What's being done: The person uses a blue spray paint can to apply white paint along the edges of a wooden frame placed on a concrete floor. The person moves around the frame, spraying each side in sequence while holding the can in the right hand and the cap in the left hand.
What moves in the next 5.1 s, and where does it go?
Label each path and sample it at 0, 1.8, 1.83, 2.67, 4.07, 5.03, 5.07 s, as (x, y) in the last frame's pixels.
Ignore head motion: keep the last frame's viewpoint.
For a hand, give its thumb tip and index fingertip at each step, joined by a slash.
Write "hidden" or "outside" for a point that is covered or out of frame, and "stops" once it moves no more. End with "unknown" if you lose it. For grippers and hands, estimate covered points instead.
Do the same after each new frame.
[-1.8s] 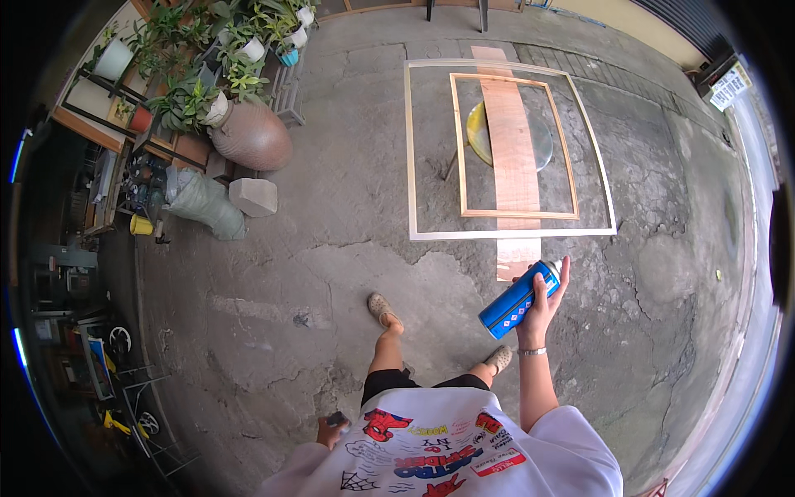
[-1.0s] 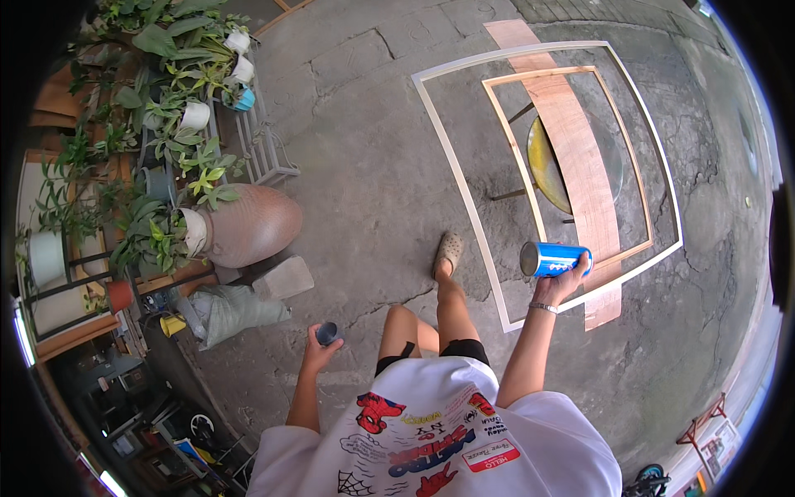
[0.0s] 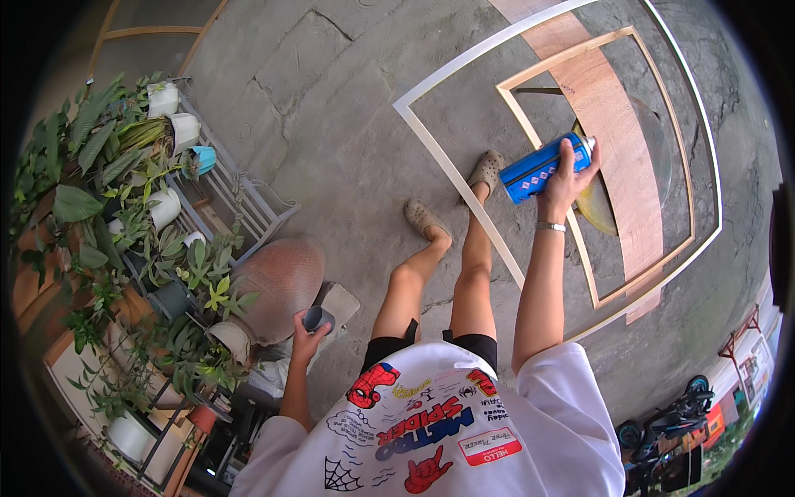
blue spray paint can: (545, 168) (585, 93) (581, 95) (610, 60) (657, 36) (614, 68) (608, 73)
dark gray spray can cap: (317, 319) (320, 297) (320, 296) (300, 291) (293, 267) (304, 266) (305, 264)
left hand: (329, 325)/(308, 310) (333, 304)/(309, 286) (333, 304)/(308, 285) (317, 299)/(289, 276) (313, 275)/(283, 252) (320, 278)/(292, 253) (320, 278)/(294, 253)
right hand: (564, 140)/(591, 138) (593, 71)/(620, 79) (586, 74)/(614, 80) (612, 37)/(636, 42) (664, 22)/(682, 35) (621, 44)/(638, 51) (609, 51)/(627, 55)

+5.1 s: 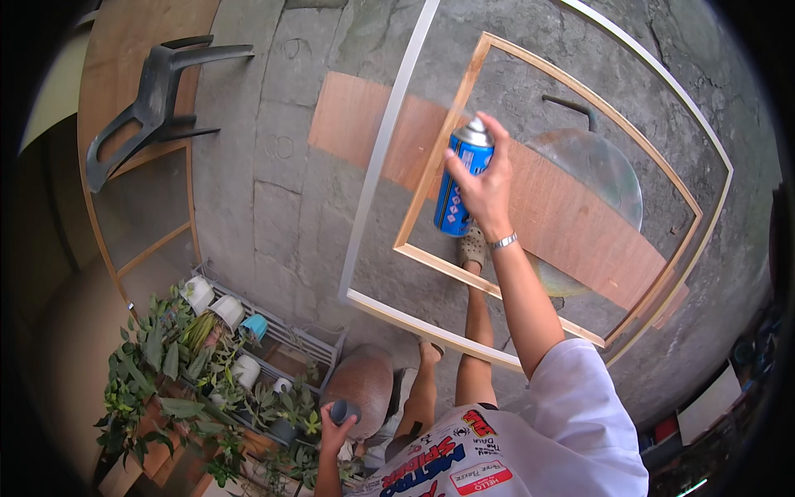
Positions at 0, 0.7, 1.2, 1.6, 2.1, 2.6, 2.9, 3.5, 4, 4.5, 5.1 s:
blue spray paint can: (463, 180) (483, 146) (423, 291) (444, 246) (392, 363) (484, 342) (473, 433) (329, 343) (371, 266) (352, 75) (506, 74)
dark gray spray can cap: (343, 411) (354, 405) (355, 399) (353, 399) (346, 401) (338, 400) (320, 380) (227, 316) (149, 162) (154, 81) outside
left hand: (354, 418)/(334, 406) (364, 409)/(346, 396) (363, 404)/(347, 392) (363, 405)/(347, 392) (355, 406)/(340, 393) (347, 402)/(333, 390) (327, 382)/(315, 373) (229, 318)/(221, 312) (155, 174)/(149, 155) (157, 88)/(160, 74) outside
right hand: (449, 148)/(481, 113) (475, 110)/(518, 89) (407, 272)/(430, 235) (436, 219)/(476, 194) (377, 351)/(384, 324) (509, 344)/(564, 325) (506, 448)/(562, 421) (359, 369)/(439, 340) (397, 304)/(451, 296) (418, 49)/(486, 96) (555, 69)/(579, 123)

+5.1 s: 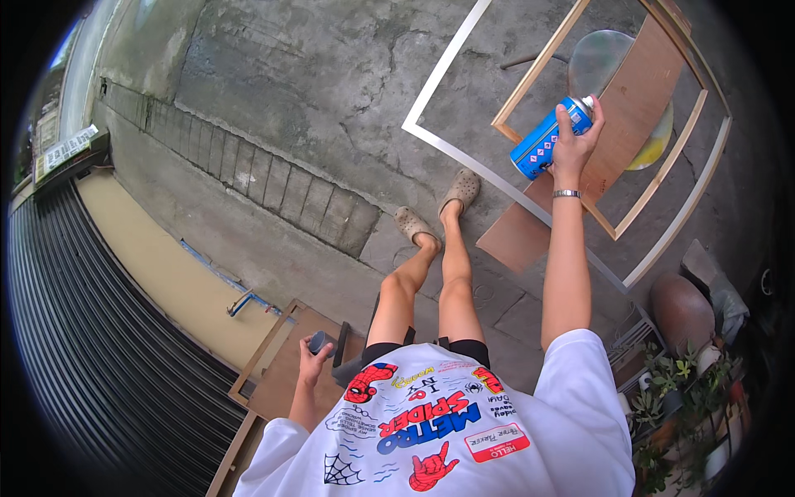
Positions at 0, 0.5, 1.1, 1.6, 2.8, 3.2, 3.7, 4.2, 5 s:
blue spray paint can: (551, 138) (472, 202) (489, 144) (477, 134) (552, 27) (530, 78) (551, 30) outside outside
dark gray spray can cap: (320, 343) (320, 339) (298, 318) (275, 298) (272, 260) (279, 262) (278, 253) (275, 264) (274, 254)
left hand: (331, 346)/(315, 339) (332, 340)/(314, 332) (309, 319)/(292, 311) (283, 300)/(269, 288) (288, 264)/(267, 253) (291, 262)/(269, 250) (292, 257)/(268, 245) (292, 263)/(265, 253) (288, 256)/(263, 246)
right hand: (556, 104)/(587, 96) (458, 182)/(478, 148) (489, 117)/(519, 104) (473, 106)/(501, 88) (550, 3)/(575, 4) (520, 61)/(538, 49) (541, 11)/(557, 5) outside outside

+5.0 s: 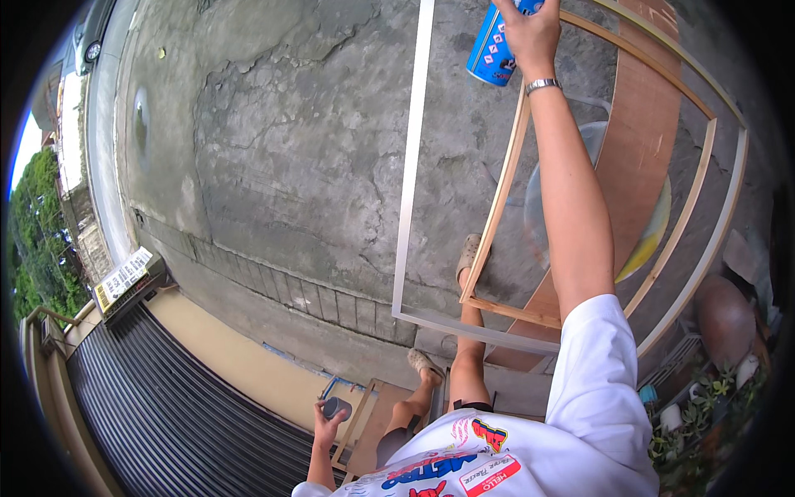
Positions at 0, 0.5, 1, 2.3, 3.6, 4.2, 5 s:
blue spray paint can: (501, 37) (483, 200) (503, 135) (478, 288) (493, 109) (532, 230) (395, 277)
dark gray spray can cap: (335, 409) (338, 408) (340, 405) (338, 406) (343, 416) (331, 422) (203, 231)
left hand: (344, 411)/(327, 402) (347, 410)/(330, 400) (348, 408)/(333, 397) (346, 410)/(332, 399) (351, 418)/(337, 409) (339, 423)/(326, 415) (211, 240)/(202, 222)
right hand: outside (465, 178)/(491, 135) (488, 101)/(529, 70) (467, 268)/(506, 239) (474, 74)/(507, 41) (576, 211)/(601, 187) (415, 280)/(460, 275)

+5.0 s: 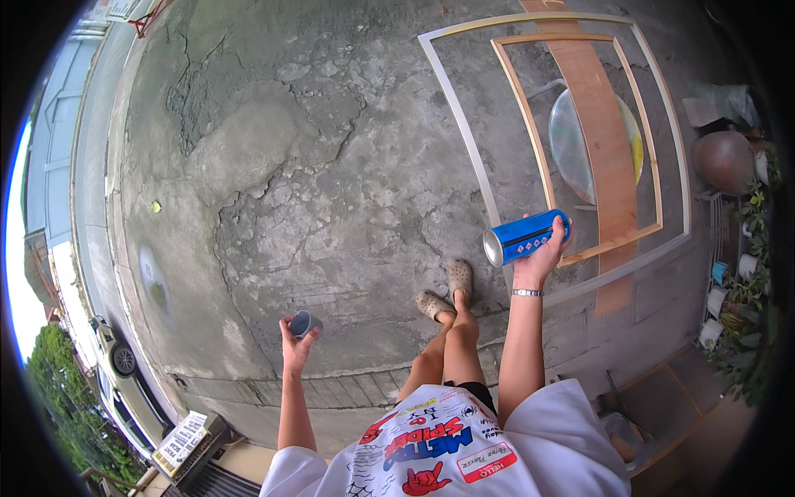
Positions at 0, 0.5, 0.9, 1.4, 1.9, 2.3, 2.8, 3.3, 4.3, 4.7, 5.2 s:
blue spray paint can: (527, 237) (536, 102) (449, 95) (514, 69) (433, 90) (538, 53) (607, 46) (629, 49) (601, 46) (613, 46) (608, 50)
dark gray spray can cap: (304, 326) (295, 292) (256, 235) (244, 180) (247, 155) (250, 130) (246, 109) (247, 86) (247, 77) (248, 68) (248, 76)
left hand: (318, 330)/(298, 319) (307, 295)/(290, 285) (266, 238)/(253, 231) (253, 183)/(244, 175) (255, 158)/(247, 149) (262, 133)/(250, 125) (260, 113)/(244, 103) (256, 93)/(245, 77) (258, 81)/(244, 69) (257, 75)/(247, 58) (256, 83)/(246, 67)
right hand: (546, 217)/(561, 211) (556, 77)/(574, 88) (453, 74)/(482, 73) (534, 51)/(553, 72) (439, 72)/(469, 76) (547, 39)/(568, 50) (617, 35)/(631, 48) (639, 40)/(652, 53) (604, 35)/(619, 47) (619, 34)/(633, 46) (615, 38)/(628, 52)

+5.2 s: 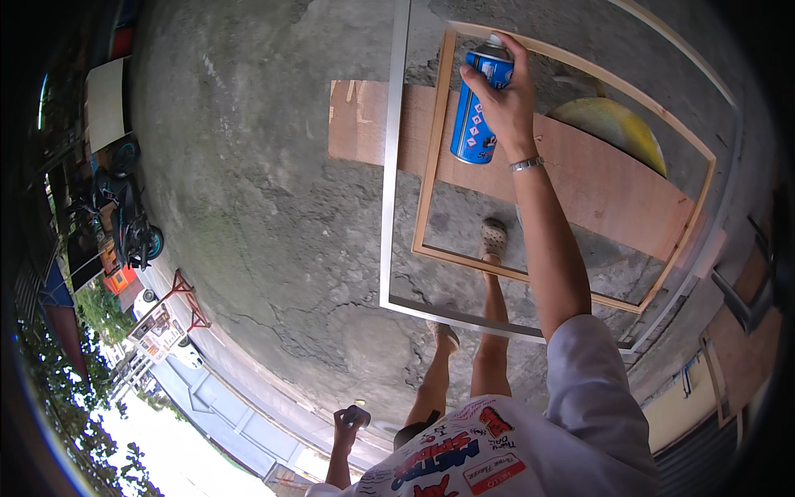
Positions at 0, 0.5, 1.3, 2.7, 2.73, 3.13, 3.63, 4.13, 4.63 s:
blue spray paint can: (481, 103) (466, 231) (456, 300) (456, 280) (455, 282) (441, 347) (433, 324) (450, 359) (281, 333)
dark gray spray can cap: (356, 416) (367, 415) (365, 408) (358, 408) (358, 409) (358, 404) (352, 403) (349, 400) (230, 311)
left hand: (366, 418)/(347, 408) (375, 416)/(358, 407) (374, 410)/(358, 400) (366, 412)/(352, 401) (366, 412)/(352, 401) (366, 407)/(351, 396) (360, 405)/(346, 395) (356, 401)/(343, 391) (231, 312)/(226, 303)
right hand: (459, 69)/(489, 39) (442, 207)/(463, 164) (434, 281)/(452, 242) (443, 265)/(479, 236) (447, 259)/(485, 231) (427, 333)/(442, 307) (420, 308)/(440, 279) (463, 367)/(523, 334) (261, 340)/(305, 310)

